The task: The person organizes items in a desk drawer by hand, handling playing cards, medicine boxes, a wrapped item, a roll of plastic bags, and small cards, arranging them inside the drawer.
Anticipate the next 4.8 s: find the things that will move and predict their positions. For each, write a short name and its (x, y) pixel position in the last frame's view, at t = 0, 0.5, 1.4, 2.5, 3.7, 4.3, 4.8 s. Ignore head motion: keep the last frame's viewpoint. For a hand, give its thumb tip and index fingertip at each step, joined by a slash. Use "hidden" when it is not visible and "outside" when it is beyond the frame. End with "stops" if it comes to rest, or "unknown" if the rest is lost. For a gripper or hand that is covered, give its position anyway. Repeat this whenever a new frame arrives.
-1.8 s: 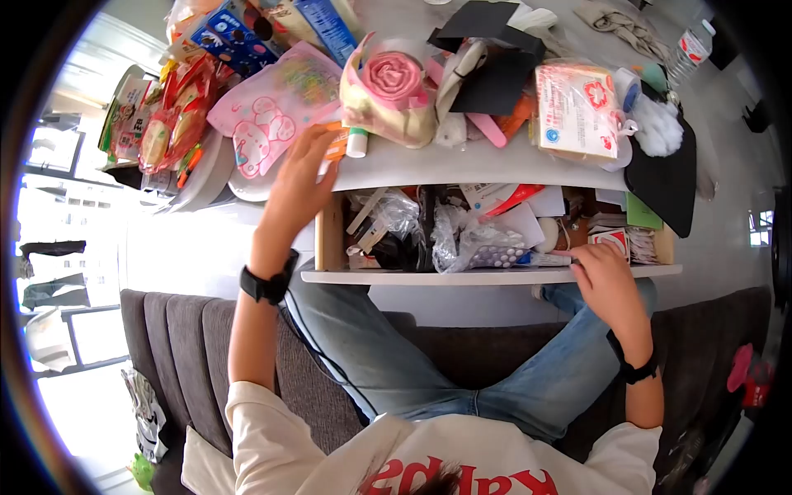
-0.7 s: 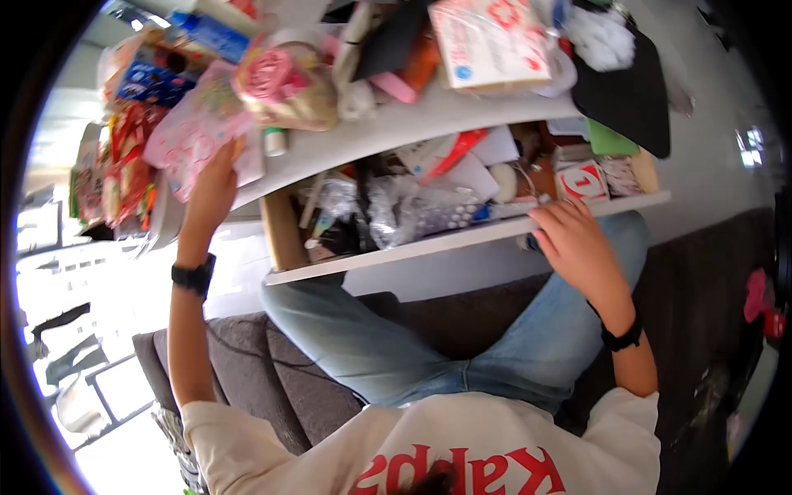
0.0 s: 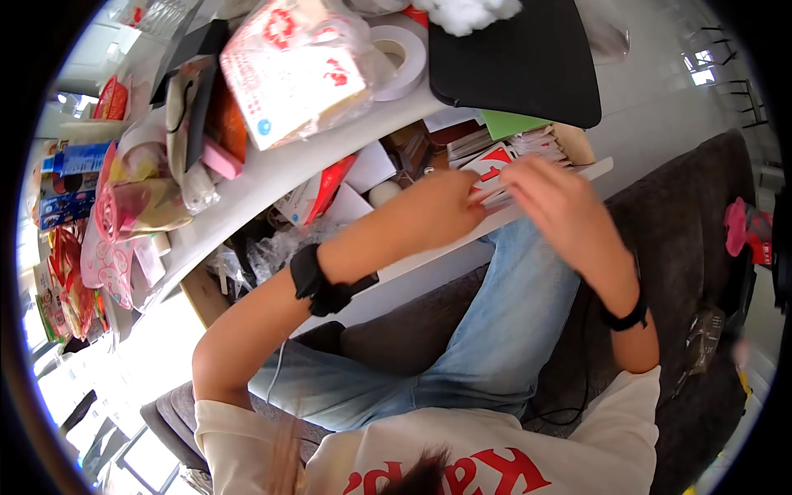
orange card: (485, 192) (480, 151) (473, 151) hidden hidden hidden hidden
left hand: (466, 207)/(469, 193) (456, 170)/(449, 176) (446, 174)/(446, 175) (463, 158)/(448, 178) (462, 152)/(450, 178) (450, 176)/(449, 181) (443, 203)/(443, 205)
right hand: (521, 192)/(515, 180) (524, 142)/(529, 139) (505, 144)/(509, 143) (544, 164)/(519, 140) (522, 163)/(515, 155) (499, 174)/(494, 160) (512, 178)/(487, 155)

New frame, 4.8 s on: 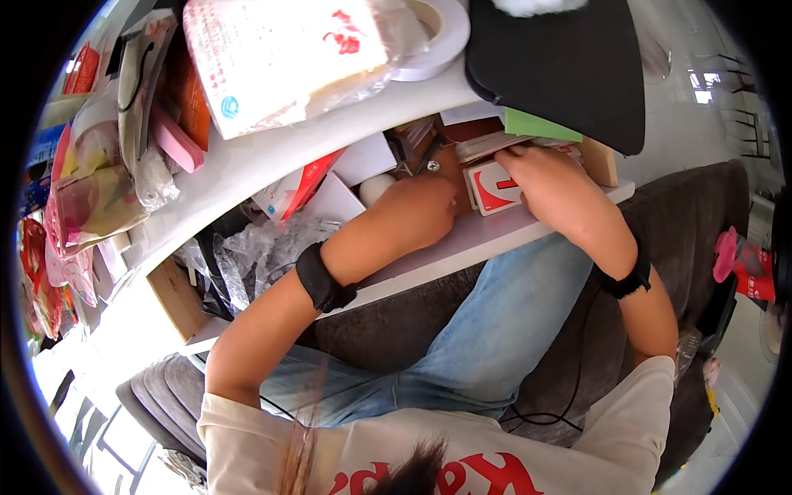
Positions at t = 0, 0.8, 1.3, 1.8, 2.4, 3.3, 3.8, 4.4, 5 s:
clear bubble wrap: (266, 251) (266, 251) (266, 251) (295, 261) (243, 292) (225, 347) (212, 340) stops
left hand: (447, 206)/(445, 207) (450, 222)/(447, 215) (325, 282)/(330, 248) (280, 291)/(279, 272) (227, 324)/(227, 307) (241, 357)/(216, 308) (207, 346)/(205, 321) (207, 348)/(198, 343) (209, 348)/(200, 347)
right hand: (528, 187)/(503, 157) (516, 180)/(499, 157) (518, 180)/(512, 162) (513, 184)/(511, 172) (307, 322)/(278, 279) (239, 346)/(234, 322) (240, 352)/(219, 324) (218, 229)/(186, 217) (216, 265)/(191, 252)

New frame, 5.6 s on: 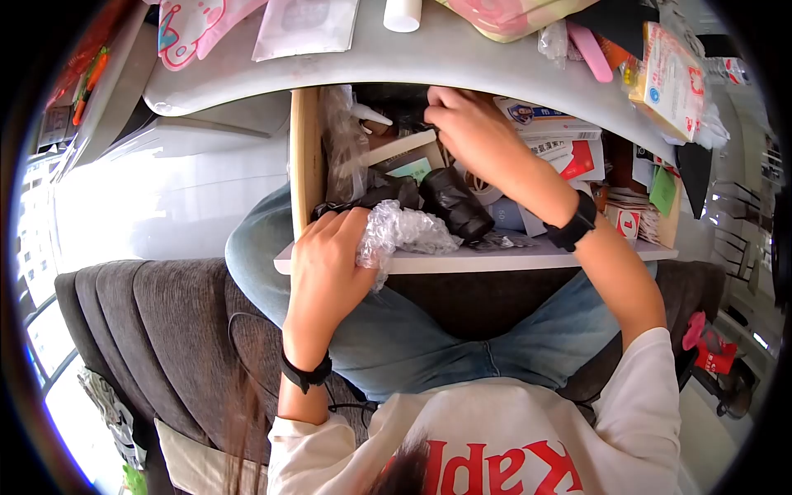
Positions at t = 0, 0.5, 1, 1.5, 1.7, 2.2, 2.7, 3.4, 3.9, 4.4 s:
clear bubble wrap: (402, 233) (399, 230) (382, 227) stops
large roll of black plastic bags: (398, 99) (392, 99) (527, 166) (613, 348) (592, 396) (586, 448) (673, 305) (630, 372) (608, 379) (580, 379)
left hand: (370, 247)/(365, 224) (367, 243)/(368, 213) (378, 270)/(371, 205) (571, 360)/(590, 330) (540, 433)/(580, 410) outside/(526, 476) (550, 390)/(558, 372) (602, 344)/(623, 335) (566, 371)/(579, 337) (546, 380)/(542, 329)
right hand: (442, 129)/(432, 116) (399, 103)/(401, 75) (517, 207)/(522, 148) (598, 352)/(596, 294) (539, 393)/(562, 336) (585, 422)/(596, 413) (653, 306)/(682, 269) (611, 369)/(641, 341) (606, 388)/(630, 345) (576, 367)/(610, 373)

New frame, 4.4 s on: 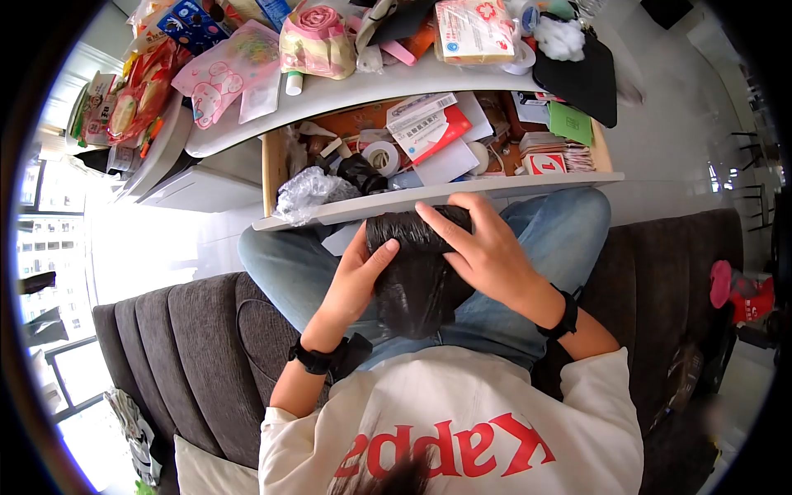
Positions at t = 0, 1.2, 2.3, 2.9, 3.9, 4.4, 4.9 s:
large roll of black plastic bags: (418, 231) (404, 282) (318, 226) (320, 220) (358, 226) (369, 229) (374, 219)
thin rubber band: hidden hidden hidden hidden (389, 219) (410, 228) (417, 216)
left hand: (395, 243)/(394, 214) (400, 329)/(427, 290) (328, 237)/(323, 225) (340, 230)/(336, 221) (379, 230)/(365, 212) (387, 238)/(374, 217) (405, 235)/(399, 217)
right hand: (450, 250)/(423, 205) (420, 278)/(378, 274) (338, 110)/(341, 110) (374, 135)/(377, 131) (394, 221)/(390, 216) (432, 238)/(433, 251) (402, 241)/(402, 184)

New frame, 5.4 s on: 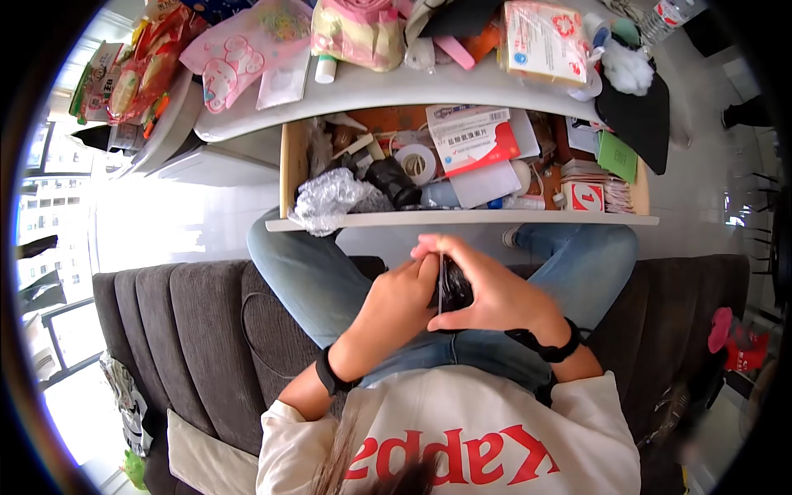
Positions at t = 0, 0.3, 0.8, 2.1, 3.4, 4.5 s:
large roll of black plastic bags: (453, 285) (447, 295) (464, 308) (376, 220) (414, 186) (303, 223)
red, white and blue medicine boxes: (473, 139) (473, 139) (473, 139) (461, 140) (488, 161) (373, 218)
white paper card: (525, 134) (525, 134) (525, 134) (525, 134) (525, 134) (508, 134)
left hand: (437, 301)/(433, 268) (441, 322)/(438, 287) (443, 336)/(444, 305) (384, 230)/(382, 213) (416, 181)/(419, 169) (289, 225)/(301, 202)
right hand: (435, 325)/(423, 242) (441, 312)/(437, 276) (463, 332)/(462, 307) (487, 134)/(473, 105) (515, 199)/(511, 134) (514, 138)/(528, 112)

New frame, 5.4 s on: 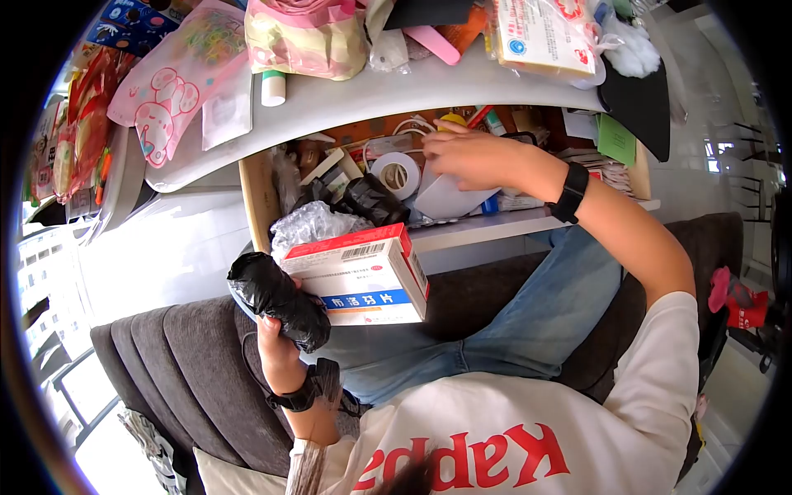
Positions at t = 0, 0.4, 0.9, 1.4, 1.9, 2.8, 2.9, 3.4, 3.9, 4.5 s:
large roll of black plastic bags: (280, 301) (281, 296) (292, 307) (283, 309) (287, 315) (284, 337) (278, 340) (261, 335) (278, 320) (310, 324)
red, white and blue medicine boxes: (359, 277) (359, 275) (367, 286) (363, 286) (381, 306) (370, 324) (363, 325) (343, 317) (359, 303) (390, 301)
white paper card: (448, 193) (442, 185) (500, 209) (526, 145) (452, 142) (418, 169) (430, 168) (417, 180) stops
white paper card: (458, 203) (440, 200) (499, 212) (531, 152) (474, 176) (444, 198) (460, 197) (442, 199) (447, 190) (447, 190)
red cable: (472, 117) (472, 117) (472, 117) (472, 117) (472, 117) (472, 117) (472, 117) (472, 117) (379, 141) (439, 138)
left hand: (266, 323)/(279, 271) (267, 320)/(281, 270) (277, 331)/(287, 276) (268, 333)/(285, 285) (302, 294)/(323, 263) (283, 307)/(304, 319) (273, 315)/(293, 320) (253, 323)/(282, 318) (267, 340)/(291, 315) (301, 339)/(317, 295)
right hand: (465, 185)/(449, 177) (470, 177)/(452, 164) (528, 208)/(505, 193) (556, 147)/(550, 134) (485, 146)/(457, 118) (429, 175)/(430, 153) (440, 174)/(438, 152) (421, 160)/(427, 146) (386, 138)/(390, 134) (458, 164)/(459, 163)

